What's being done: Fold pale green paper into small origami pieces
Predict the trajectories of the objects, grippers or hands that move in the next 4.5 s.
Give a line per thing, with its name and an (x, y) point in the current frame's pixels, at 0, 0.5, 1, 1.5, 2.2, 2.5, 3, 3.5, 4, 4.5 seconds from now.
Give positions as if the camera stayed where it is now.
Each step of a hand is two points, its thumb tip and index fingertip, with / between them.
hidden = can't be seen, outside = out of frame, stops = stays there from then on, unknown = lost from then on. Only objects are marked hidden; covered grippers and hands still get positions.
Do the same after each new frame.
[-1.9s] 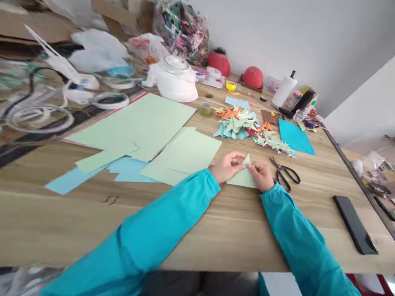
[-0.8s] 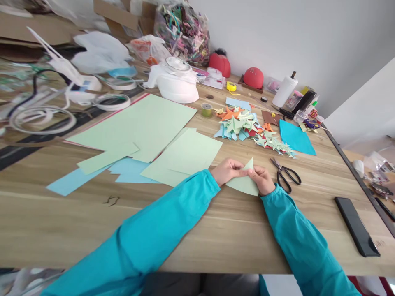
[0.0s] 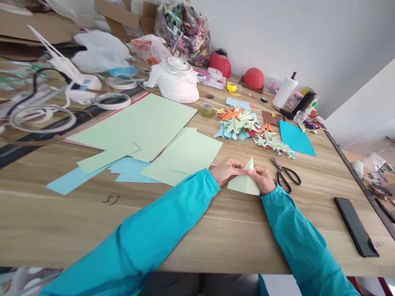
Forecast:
pale green folded origami paper: (246, 181) (248, 180) (249, 180) (245, 189) (247, 180) (246, 182) (246, 181) (247, 181) (251, 182) (249, 172)
left hand: (252, 171)/(245, 174) (251, 172)/(249, 174) (251, 171)/(248, 175) (252, 173)/(245, 176) (252, 169)/(246, 174) (252, 172)/(246, 177) (252, 170)/(247, 173) (252, 177)/(251, 177) (252, 173)/(249, 180) (247, 161)/(246, 160)
right hand: (247, 171)/(252, 179) (253, 168)/(253, 177) (253, 167)/(252, 177) (243, 177)/(254, 185) (251, 166)/(252, 177) (250, 171)/(247, 178) (250, 169)/(254, 179) (250, 169)/(251, 181) (253, 169)/(257, 181) (268, 158)/(253, 170)

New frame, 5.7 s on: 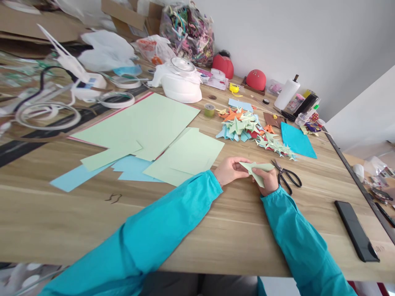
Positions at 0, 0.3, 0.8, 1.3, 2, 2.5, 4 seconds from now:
left hand: (251, 176)/(252, 164) (252, 169)/(248, 168) (252, 171)/(246, 170) (251, 169)/(249, 170) (250, 164)/(247, 164) (246, 158)/(247, 159) (240, 165)/(243, 168)
right hand: (252, 169)/(253, 167) (259, 167)/(250, 168) (250, 168)/(251, 170) (250, 170)/(250, 172) (254, 165)/(256, 167) (258, 162)/(258, 165) (246, 171)/(260, 153)

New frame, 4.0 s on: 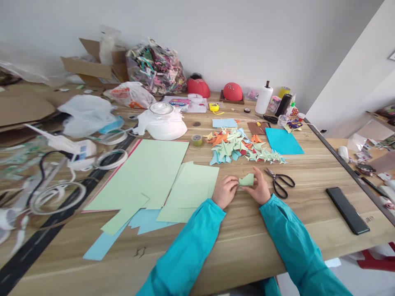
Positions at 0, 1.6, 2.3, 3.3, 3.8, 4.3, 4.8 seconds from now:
pale green folded origami paper: (247, 180) (242, 185) stops
left hand: (237, 185)/(241, 186) (241, 186)/(241, 187) (238, 186)/(238, 189) (238, 186)/(236, 188) stops
right hand: (243, 188)/(252, 168) (244, 186)/(245, 186) (244, 186)/(243, 185) (245, 184)/(246, 187) (244, 185)/(246, 190) (243, 186)/(245, 190) (243, 188)/(244, 192)

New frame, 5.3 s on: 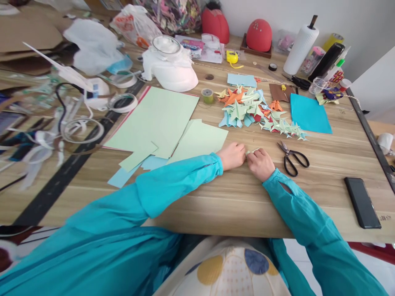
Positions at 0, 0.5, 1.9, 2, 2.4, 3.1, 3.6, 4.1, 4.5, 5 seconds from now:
left hand: (243, 157)/(239, 158) (242, 158)/(239, 160) (245, 170)/(247, 161) (246, 171)/(245, 161) (246, 171)/(244, 160) (243, 169)/(241, 159) (243, 169)/(239, 158) (248, 174)/(247, 160) stops

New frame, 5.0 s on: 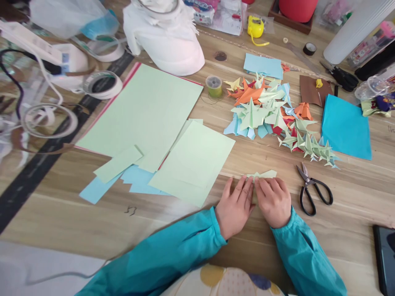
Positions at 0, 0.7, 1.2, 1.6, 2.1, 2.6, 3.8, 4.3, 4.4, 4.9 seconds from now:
left hand: (255, 203)/(255, 185) (255, 203)/(254, 185) (255, 204)/(252, 183) (255, 205)/(255, 184) (257, 205)/(253, 183) (257, 207)/(254, 182) (259, 196)/(259, 178) (257, 182)/(257, 177) (257, 180)/(257, 177) (256, 184)/(257, 181)
right hand: (258, 187)/(254, 181) (258, 187)/(253, 181) (257, 187)/(253, 182) (257, 188)/(252, 182) (258, 186)/(254, 181) (258, 188)/(254, 183) (266, 180)/(261, 174) (264, 178)/(264, 179) stops

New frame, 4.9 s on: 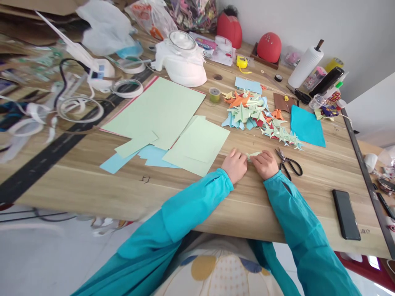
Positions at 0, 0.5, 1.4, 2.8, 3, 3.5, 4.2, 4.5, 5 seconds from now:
left hand: (246, 161)/(246, 161) (249, 165)/(248, 160) (251, 168)/(251, 159) (247, 166)/(248, 161) (246, 166)/(248, 164) (246, 165)/(246, 164) (248, 166)/(248, 158) (246, 169)/(246, 157) (242, 168)/(238, 154)
right hand: (253, 159)/(250, 160) (257, 166)/(254, 160) (252, 168)/(252, 159) (249, 165)/(246, 159) (254, 166)/(250, 160) (258, 166)/(253, 158) (251, 165)/(248, 158) (248, 164)/(246, 159) (248, 165)/(246, 159)

